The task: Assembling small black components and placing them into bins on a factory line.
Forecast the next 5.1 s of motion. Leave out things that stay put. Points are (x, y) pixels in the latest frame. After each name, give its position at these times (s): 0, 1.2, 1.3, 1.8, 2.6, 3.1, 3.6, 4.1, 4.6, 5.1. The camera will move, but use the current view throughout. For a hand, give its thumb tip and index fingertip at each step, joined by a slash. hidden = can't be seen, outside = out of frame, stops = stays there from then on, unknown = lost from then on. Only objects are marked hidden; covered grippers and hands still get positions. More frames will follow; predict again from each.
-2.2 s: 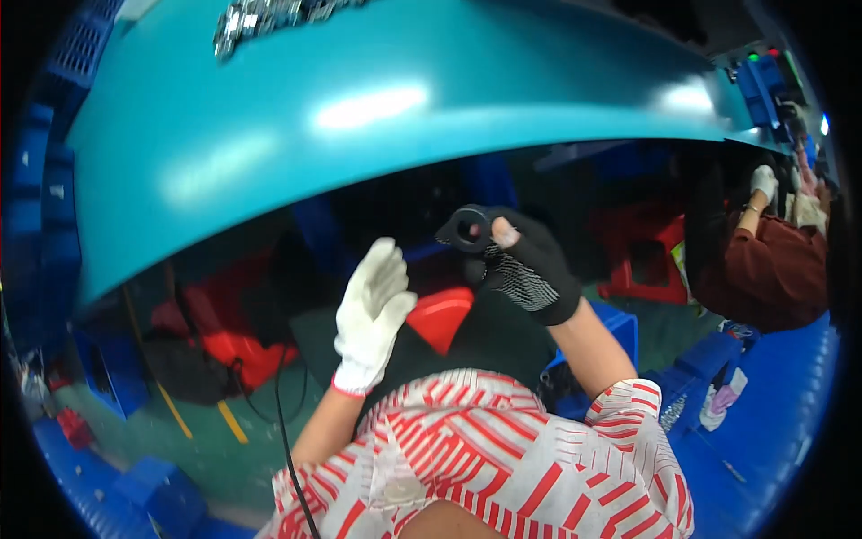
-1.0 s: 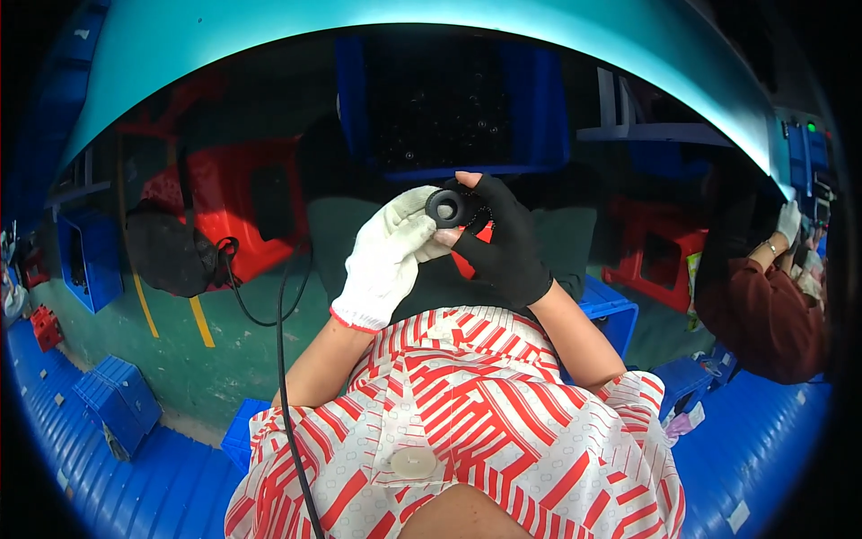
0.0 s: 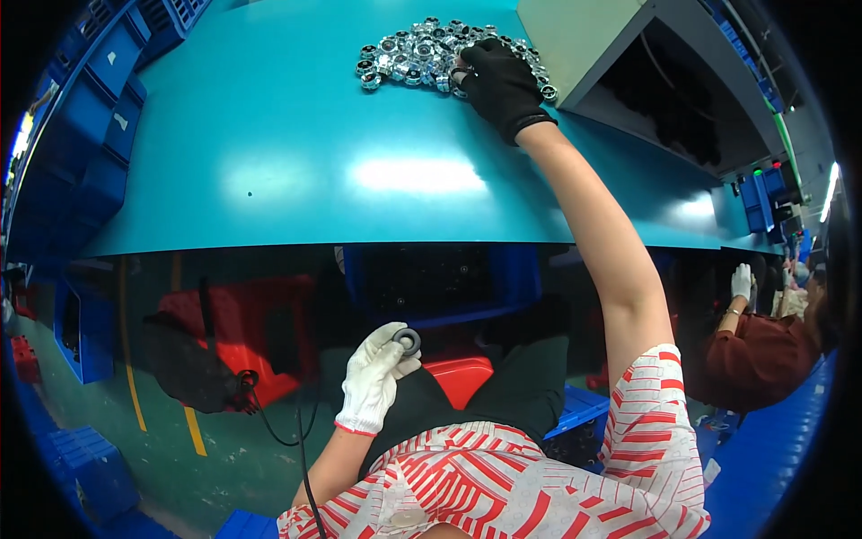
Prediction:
black rubber toy tire: (407, 342) (421, 343) (426, 340) hidden hidden hidden hidden hidden (425, 343) (416, 352)
chrome wheel hub: hidden (442, 342) (444, 342) hidden hidden hidden hidden hidden (431, 351) (421, 359)
left hand: (400, 345)/(403, 327) (440, 358)/(430, 329) (443, 355)/(437, 329) (437, 340)/(427, 320) (442, 341)/(445, 322) (448, 364)/(439, 327) (442, 358)/(438, 334) (447, 365)/(450, 348) (414, 348)/(430, 335) (431, 360)/(424, 340)
right hand: (460, 73)/(464, 57) (451, 355)/(450, 339) (453, 354)/(451, 338) (439, 361)/(435, 324) (447, 354)/(439, 326) (452, 369)/(441, 347) (440, 366)/(434, 343) (454, 362)/(447, 335) (444, 359)/(438, 340) (439, 367)/(433, 344)

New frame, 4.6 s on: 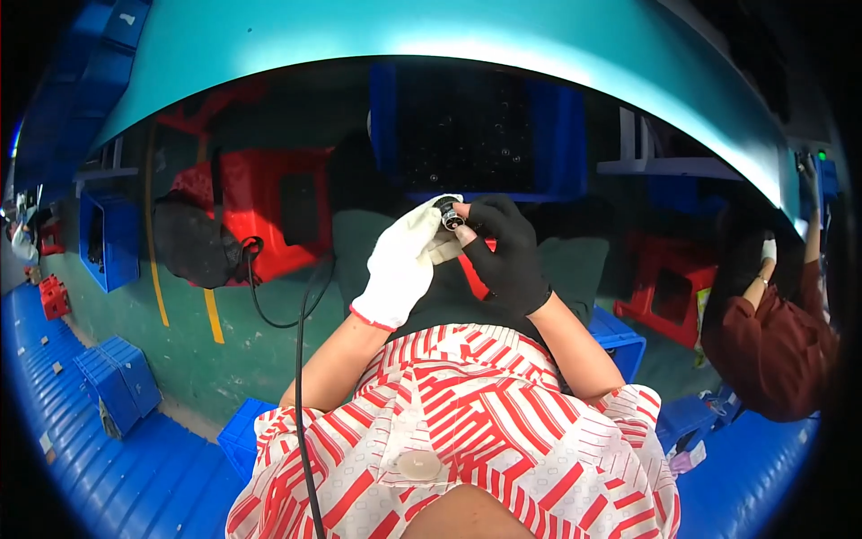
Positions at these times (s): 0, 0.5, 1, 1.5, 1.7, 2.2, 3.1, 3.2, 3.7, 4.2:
black rubber toy tire: (446, 208) (435, 218) (438, 235) hidden hidden hidden hidden hidden hidden (464, 216)
left hand: (432, 212)/(453, 201) (452, 230)/(446, 207) (460, 237)/(451, 218) (444, 234)/(441, 217) (442, 220)/(441, 203) (475, 214)/(471, 199) (477, 222)/(469, 214) (475, 220)/(469, 211) (477, 217)/(480, 206) (465, 217)/(470, 200)
right hand: (467, 231)/(462, 206) (460, 240)/(456, 210) (455, 253)/(453, 223) (441, 246)/(440, 231) (442, 232)/(439, 217) (481, 224)/(483, 212) (470, 234)/(470, 216) (468, 227)/(469, 209) (475, 223)/(470, 210) (482, 233)/(481, 201)

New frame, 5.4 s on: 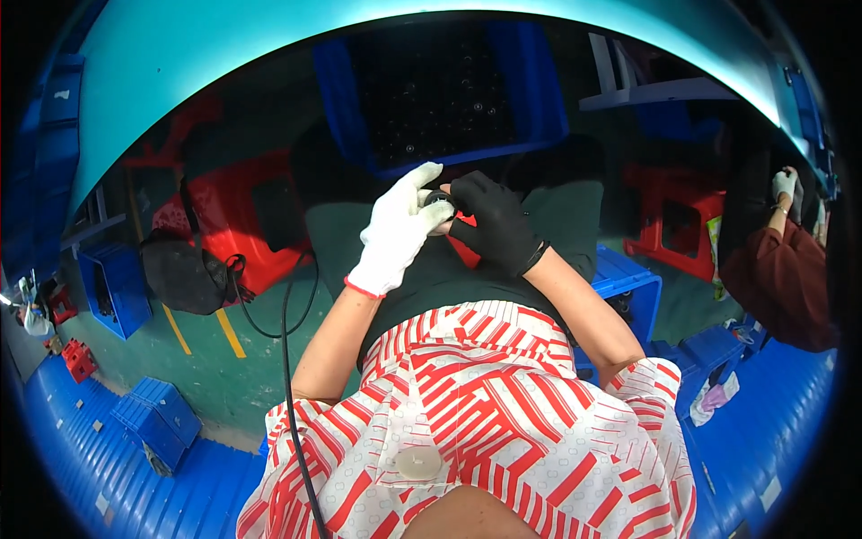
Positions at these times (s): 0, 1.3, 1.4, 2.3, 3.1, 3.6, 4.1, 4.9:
left hand: (448, 206)/(436, 169) (441, 212)/(425, 176) (441, 214)/(428, 177) (437, 204)/(434, 179) (426, 197)/(432, 175) (434, 204)/(421, 173) (435, 205)/(421, 168) (424, 210)/(420, 169)
right hand: (445, 225)/(445, 192) (450, 200)/(441, 189) (450, 201)/(440, 191) (436, 224)/(433, 191) (447, 214)/(440, 176) (449, 193)/(442, 174) (454, 195)/(442, 182) (446, 223)/(442, 182)

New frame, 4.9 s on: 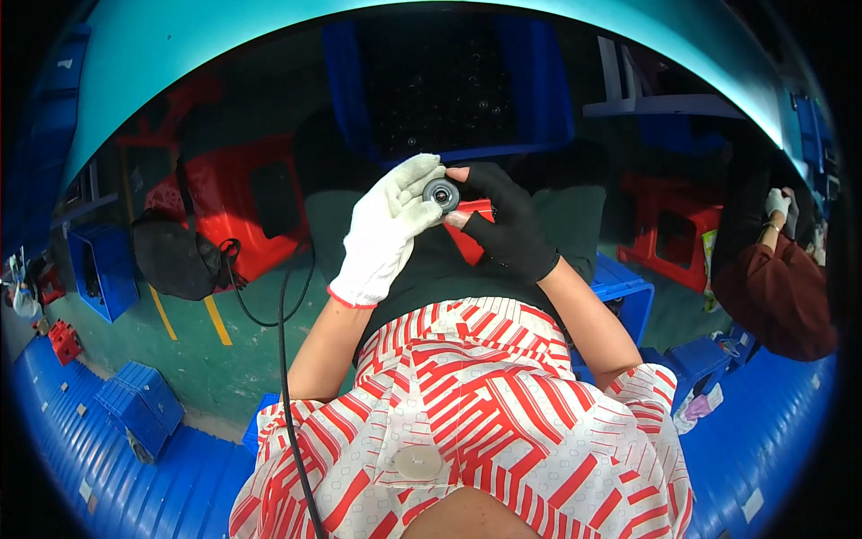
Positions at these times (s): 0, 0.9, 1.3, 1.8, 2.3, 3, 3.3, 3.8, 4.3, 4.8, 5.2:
black rubber toy tire: hidden hidden hidden hidden hidden outside (575, 91) (460, 180) (436, 170) (363, 149) (375, 172)
left hand: (433, 202)/(431, 161) (379, 184)/(385, 162) (385, 168)/(386, 154) (399, 165)/(399, 166) (412, 169)/(410, 157) (426, 187)/(423, 168) (469, 190)/(431, 117) (455, 201)/(439, 150) (450, 206)/(426, 136) (351, 175)/(385, 112) (364, 197)/(392, 124)
right hand: (455, 217)/(454, 175) (419, 172)/(422, 124) outside unknown

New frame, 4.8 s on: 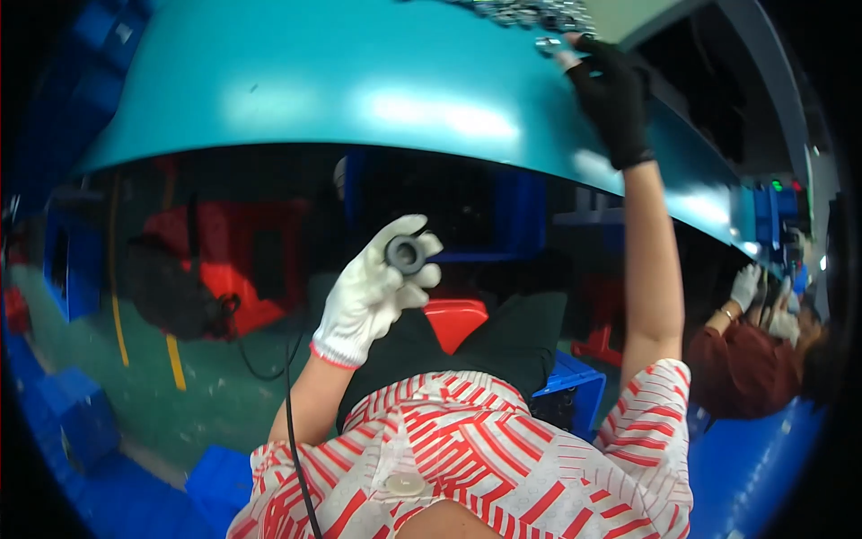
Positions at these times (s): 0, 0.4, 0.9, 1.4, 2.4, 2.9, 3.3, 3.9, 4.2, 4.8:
black rubber toy tire: (404, 253) (408, 273) (443, 284) (439, 289) (432, 282) (431, 284) (434, 288) (440, 292) (438, 295) (446, 291)
chrome wheel hub: (548, 46) (551, 73) (454, 283) (447, 295) (436, 283) (436, 286) (436, 289) (439, 292) (439, 295) (446, 293)
left hand: (399, 276)/(421, 224) (402, 293)/(422, 234) (449, 301)/(455, 259) (450, 305)/(452, 266) (441, 289)/(438, 271) (440, 284)/(438, 273) (441, 289)/(440, 271) (447, 297)/(443, 268) stops
right hand: (564, 61)/(568, 41) (549, 84)/(553, 66) (463, 286)/(463, 270) (456, 313)/(455, 293) (452, 300)/(448, 275) (448, 303)/(445, 280) (444, 309)/(440, 273) stops

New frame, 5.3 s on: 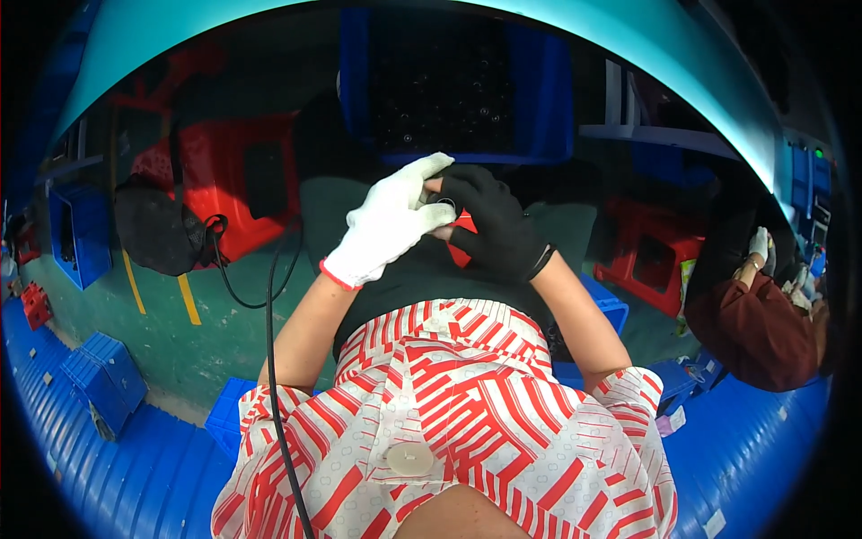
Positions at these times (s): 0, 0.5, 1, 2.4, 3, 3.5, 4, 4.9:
black rubber toy tire: (443, 206) (449, 194) (457, 185) hidden hidden hidden hidden hidden
chrome wheel hub: (446, 206) (450, 195) (457, 185) hidden hidden hidden hidden hidden
black rubber toy tire: outside outside outside outside (704, 17) (482, 182) (456, 191) (457, 189)
left hand: (455, 208)/(446, 160) (453, 194)/(446, 155) (431, 175)/(445, 159) (417, 176)/(424, 161) (435, 182)/(440, 165) (461, 183)/(466, 157) (437, 194)/(442, 165) (448, 193)/(451, 146)
right hand: (447, 224)/(447, 184) (448, 217)/(451, 177) (448, 209)/(459, 168) outside (676, 8)/outside (492, 204)/(492, 159) (470, 211)/(471, 166) (469, 221)/(466, 209)

